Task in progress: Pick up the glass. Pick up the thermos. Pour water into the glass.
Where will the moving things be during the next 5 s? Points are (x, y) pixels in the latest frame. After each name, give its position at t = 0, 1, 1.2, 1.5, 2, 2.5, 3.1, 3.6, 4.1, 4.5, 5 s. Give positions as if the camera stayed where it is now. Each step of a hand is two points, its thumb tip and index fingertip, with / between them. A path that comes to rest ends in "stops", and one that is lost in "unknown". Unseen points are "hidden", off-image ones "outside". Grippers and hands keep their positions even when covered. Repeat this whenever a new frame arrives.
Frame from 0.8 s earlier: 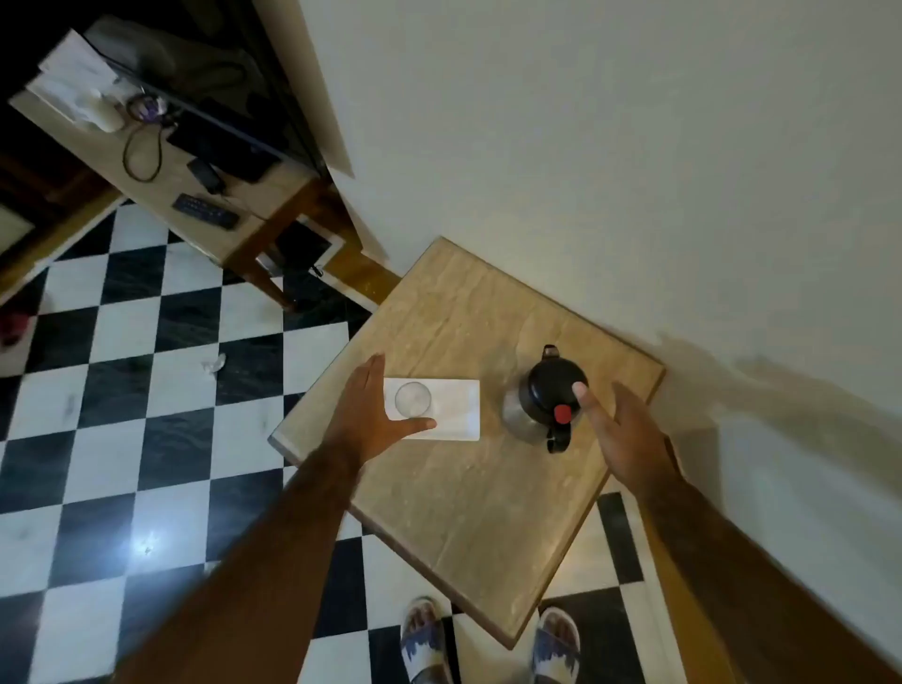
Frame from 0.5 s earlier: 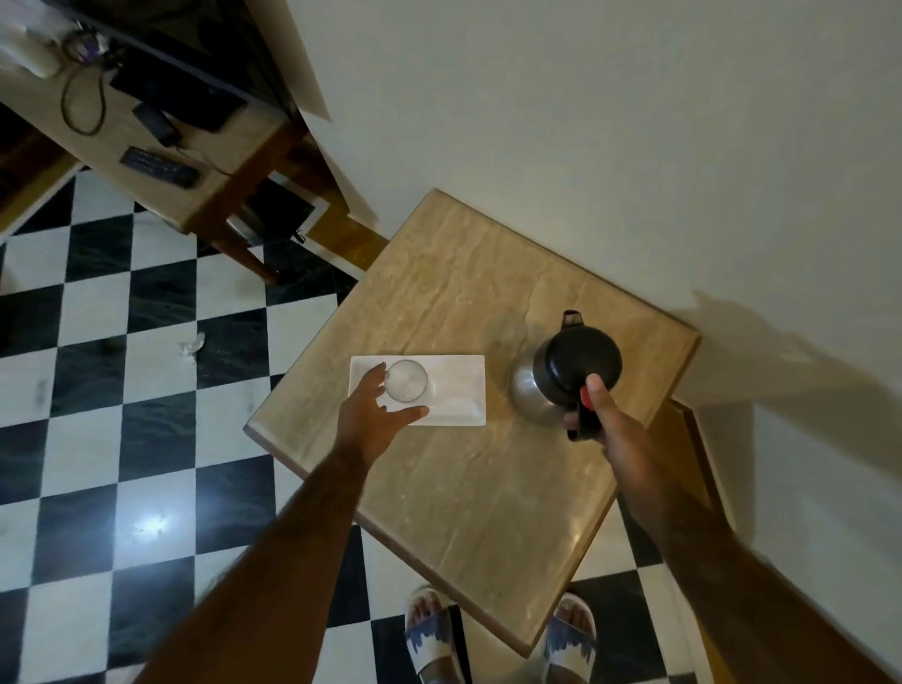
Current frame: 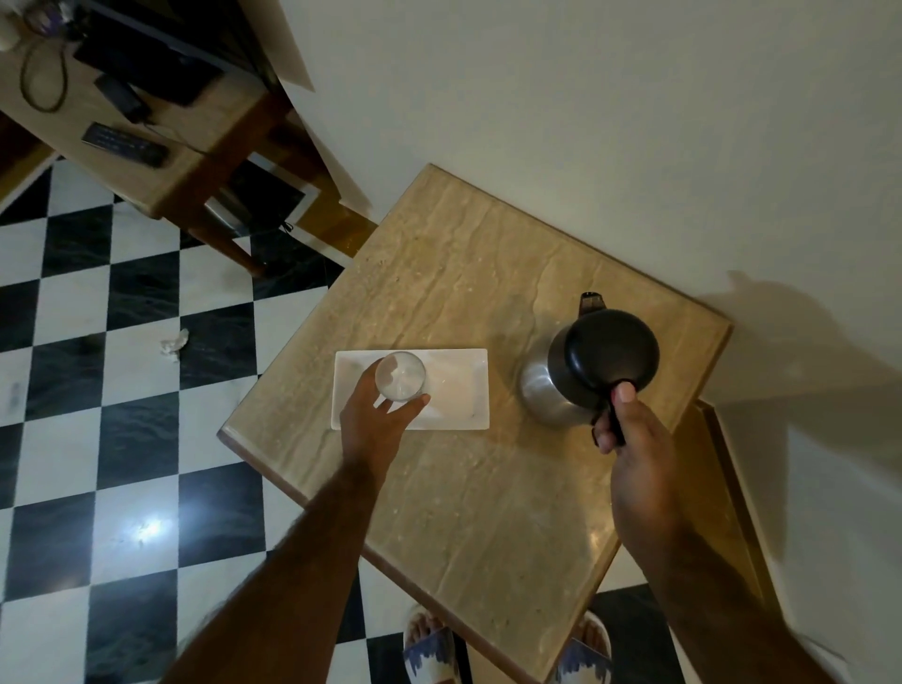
left hand: (426, 398)/(395, 365) (349, 186)/outside unknown

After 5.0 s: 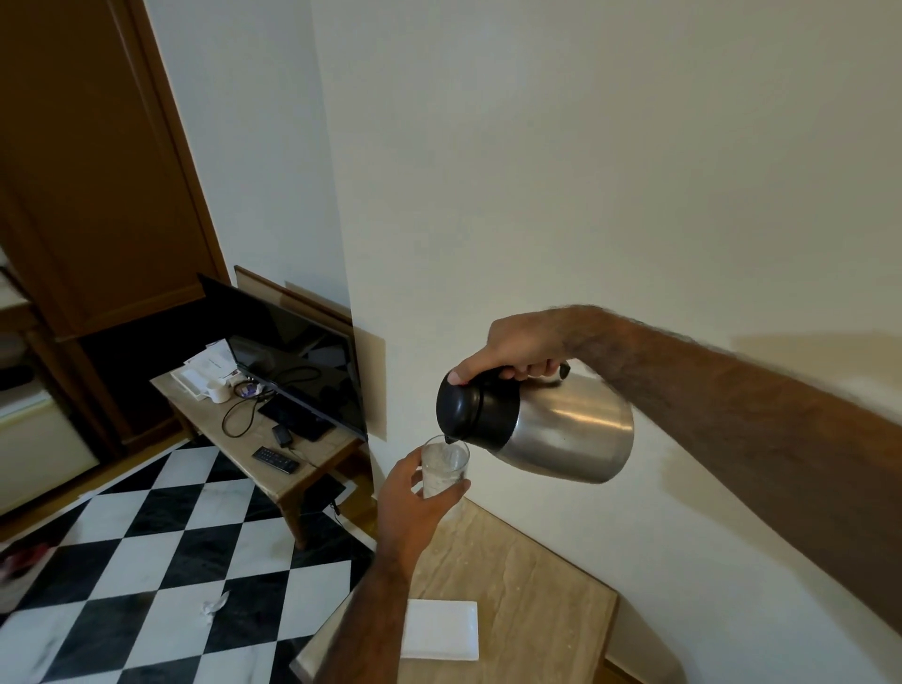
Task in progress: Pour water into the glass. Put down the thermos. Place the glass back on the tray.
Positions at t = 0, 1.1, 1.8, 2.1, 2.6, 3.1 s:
clear drinking glass: (444, 468) (436, 517) (432, 591) (434, 609) (428, 618) (428, 616)
steel thermos with black lid: (536, 419) (552, 495) (539, 564) (529, 574) (526, 593) (524, 598)
left hand: (464, 480)/(435, 451) (460, 536)/(432, 506) (447, 602)/(427, 579) (448, 625)/(429, 597) (443, 633)/(426, 605) (445, 631)/(424, 605)
right hand: (451, 382)/(507, 374) (583, 486)/(568, 512) (565, 570)/(550, 581) (553, 584)/(540, 594) (547, 604)/(536, 619) (541, 619)/(530, 634)

